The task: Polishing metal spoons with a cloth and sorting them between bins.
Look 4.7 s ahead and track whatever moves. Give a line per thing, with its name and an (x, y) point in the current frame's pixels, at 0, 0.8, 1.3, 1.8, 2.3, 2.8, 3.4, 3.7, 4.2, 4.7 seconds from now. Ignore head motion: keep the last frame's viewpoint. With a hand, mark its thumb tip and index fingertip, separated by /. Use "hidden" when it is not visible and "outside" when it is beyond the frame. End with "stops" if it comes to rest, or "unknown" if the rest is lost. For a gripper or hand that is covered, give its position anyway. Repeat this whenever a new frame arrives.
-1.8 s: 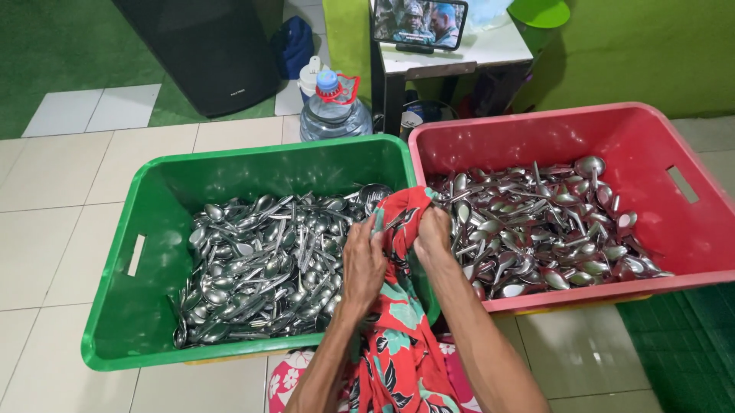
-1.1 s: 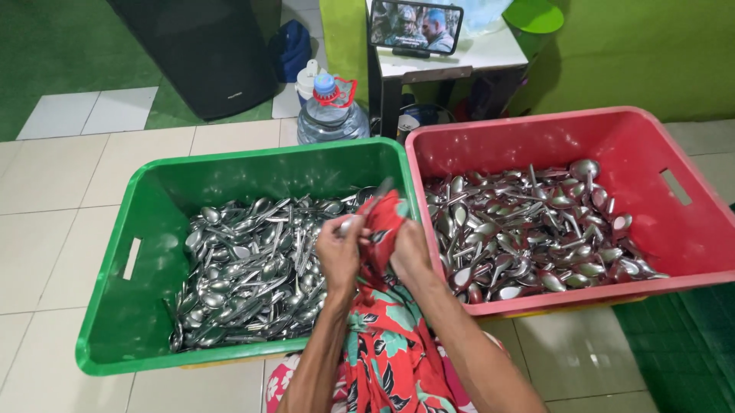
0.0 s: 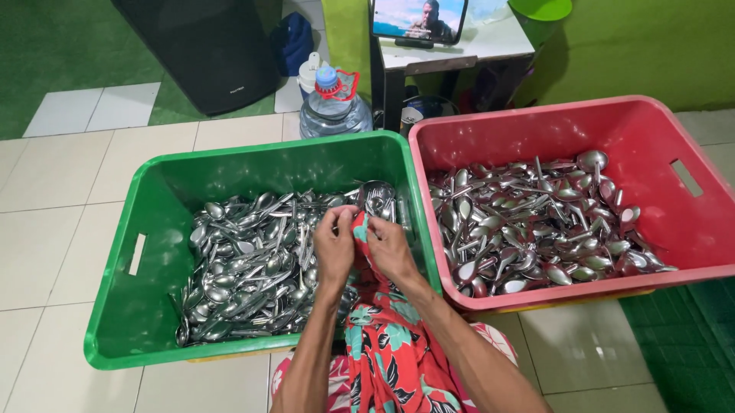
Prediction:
red floral cloth: (388, 333) (390, 325) (389, 328) (390, 329) (390, 337) (387, 355) (389, 320) (394, 315) (389, 293) (388, 298)
metal spoon: (354, 215) (373, 231) (373, 231) (364, 221) (331, 220) hidden hidden hidden hidden hidden
left hand: (349, 215)/(357, 209) (367, 226)/(377, 245) (364, 233)/(372, 236) (366, 225)/(370, 233) (319, 216)/(328, 219) (351, 208)/(361, 197) (357, 293)/(371, 270) (321, 214)/(321, 210) (299, 241)/(296, 239) (312, 239)/(306, 236)
right hand: (366, 233)/(358, 234) (389, 210)/(382, 221) (378, 218)/(376, 213) (383, 223)/(372, 222) (354, 257)/(350, 265) (348, 287)/(360, 286) (405, 212)/(398, 218) (416, 211)/(403, 212) (408, 206)/(395, 205) (393, 215)/(385, 203)

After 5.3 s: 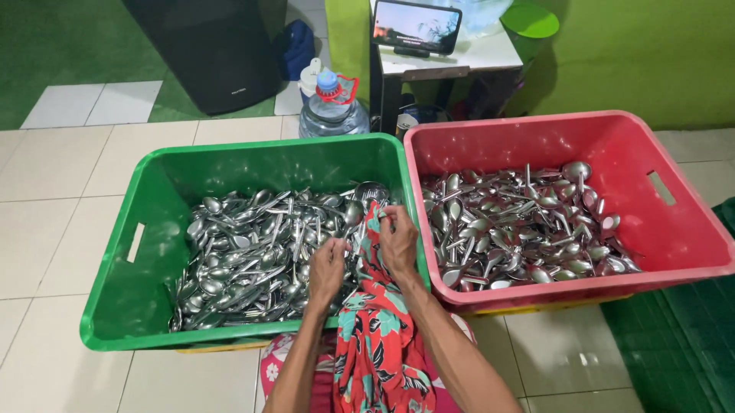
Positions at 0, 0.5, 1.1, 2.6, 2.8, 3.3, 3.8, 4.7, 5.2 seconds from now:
red floral cloth: (379, 327) (373, 326) (373, 331) (372, 343) (372, 348) (373, 346) (374, 328) (370, 343) (367, 342)
metal spoon: (356, 239) (355, 237) (358, 240) (349, 247) (345, 249) (346, 247) (335, 226) (341, 222) (340, 240)
left hand: (339, 242)/(350, 251) (347, 252)/(354, 268) (352, 258)/(354, 275) (334, 254)/(340, 261) (335, 256)/(341, 263) (339, 257)/(344, 266) (325, 249)/(332, 257) (338, 247)/(343, 262) (341, 252)/(347, 263)
right hand: (384, 220)/(381, 211) (373, 218)/(367, 215) (378, 215)/(373, 213) (361, 225)/(359, 222) (353, 232)/(350, 227) (356, 228)/(356, 228) (381, 225)/(382, 211) (343, 237)/(344, 236) (344, 238)/(345, 240)

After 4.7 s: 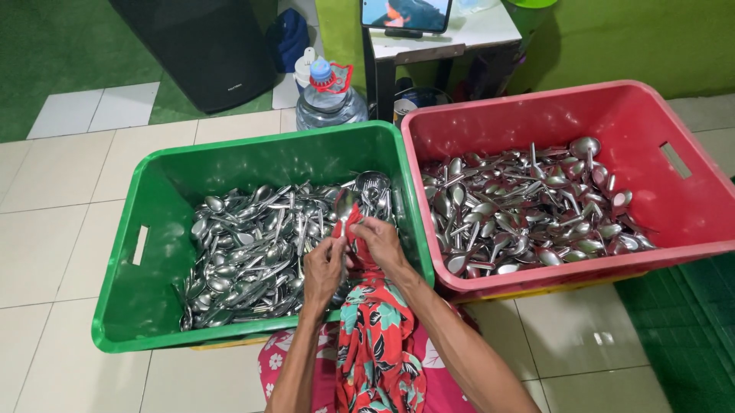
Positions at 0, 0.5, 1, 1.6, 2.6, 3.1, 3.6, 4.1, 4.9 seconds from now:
metal spoon: (343, 215) (343, 232) (355, 210) (308, 231) (289, 235) (346, 241) (343, 236) (351, 218) (236, 249)
left hand: (341, 239)/(347, 254) (344, 244)/(351, 255) (347, 251)/(352, 254) (305, 225)/(322, 227) (286, 233)/(300, 231) (338, 242)/(353, 258) (341, 245)/(348, 252) (344, 251)/(351, 233) (231, 245)/(236, 240)
right hand: (346, 229)/(347, 228) (347, 230)/(349, 232) (362, 217)/(361, 219) (332, 252)/(339, 261) (339, 263)/(346, 271) (350, 226)/(352, 222) (354, 223)/(349, 217) (353, 231)/(352, 226) (342, 274)/(347, 278)

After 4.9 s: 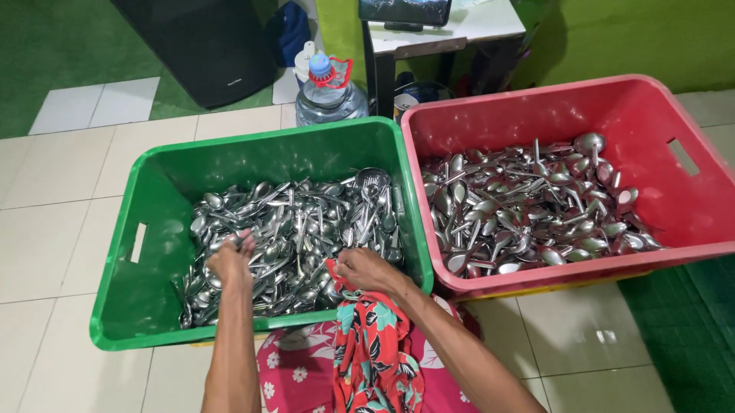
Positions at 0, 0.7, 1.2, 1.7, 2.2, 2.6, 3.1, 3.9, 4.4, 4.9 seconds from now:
red floral cloth: (373, 342) (372, 347) (373, 347) (371, 334) (373, 339) (374, 348) (374, 322) (374, 348) (375, 337) (377, 327)
metal spoon: (233, 243) (296, 247) (341, 250) hidden hidden hidden hidden hidden hidden hidden
long metal spoon: hidden hidden hidden hidden hidden (327, 203) (346, 228) (355, 221) (350, 232) (354, 233)
left hand: (228, 239)/(233, 234) (343, 222)/(336, 215) (351, 249)/(345, 244) (346, 216)/(337, 217) (338, 217)/(334, 221) (310, 238)/(311, 236) (326, 253)/(332, 250) (328, 255)/(335, 252) stops
right hand: (340, 271)/(345, 275) (343, 243)/(343, 244) (358, 264)/(360, 269) (360, 274)/(360, 276) (360, 278)/(359, 276) (355, 267)/(358, 266) (371, 205)/(371, 200) (340, 238)/(341, 239) (370, 212)/(369, 213) (377, 210)/(380, 211)

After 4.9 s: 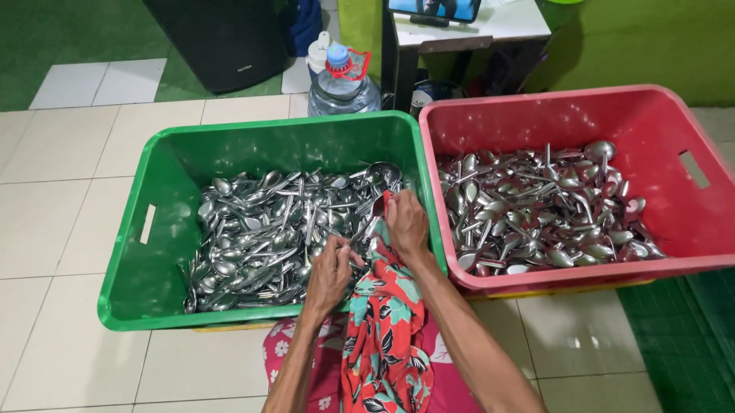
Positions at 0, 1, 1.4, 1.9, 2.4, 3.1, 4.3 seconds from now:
red floral cloth: (386, 319) (389, 313) (387, 306) (382, 313) (385, 307) (387, 296) (386, 313)
long metal spoon: (366, 224) (352, 220) (347, 218) (338, 203) (362, 222) (351, 226) (340, 205)
left hand: (343, 246)/(351, 246) (322, 241)/(328, 241) (308, 236)/(317, 238) (331, 212)/(336, 215) (359, 236)/(360, 252) (339, 244)/(349, 242) (348, 231)/(346, 229)
right hand: (390, 201)/(393, 202) (376, 208)/(382, 209) (384, 200)/(384, 206) (353, 228)/(359, 230) (368, 212)/(367, 208) (402, 191)/(401, 200) (379, 219)/(372, 199)

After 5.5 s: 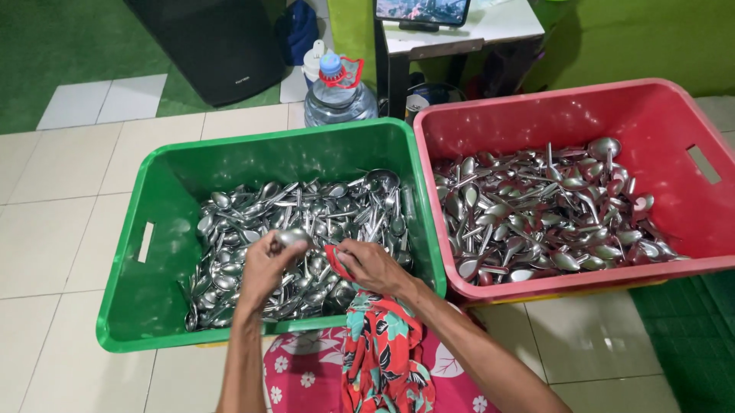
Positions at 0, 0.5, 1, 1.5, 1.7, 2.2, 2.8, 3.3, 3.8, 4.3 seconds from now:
red floral cloth: (381, 342) (378, 344) (378, 336) (379, 330) (380, 320) (384, 331) (381, 332) (376, 343) (379, 347) (370, 361)
long metal spoon: (301, 241) (269, 220) (317, 231) (362, 242) (334, 235) (354, 244) (327, 230) (285, 242) (295, 235) (318, 184)
left hand: (308, 247)/(301, 242) (274, 223)/(293, 220) (348, 258)/(357, 271) (348, 266)/(364, 271) (332, 257)/(344, 259) (346, 260)/(358, 268) (330, 239)/(330, 237) (252, 204)/(273, 201) (275, 215)/(303, 209) (256, 175)/(283, 167)
right hand: (341, 256)/(338, 257) (341, 259)/(340, 262) (350, 229)/(342, 217) (381, 211)/(372, 214) (393, 210)/(387, 208) (370, 217)/(367, 212) (340, 242)/(337, 245) (331, 265)/(335, 273) (315, 264)/(303, 256) (335, 263)/(327, 239)

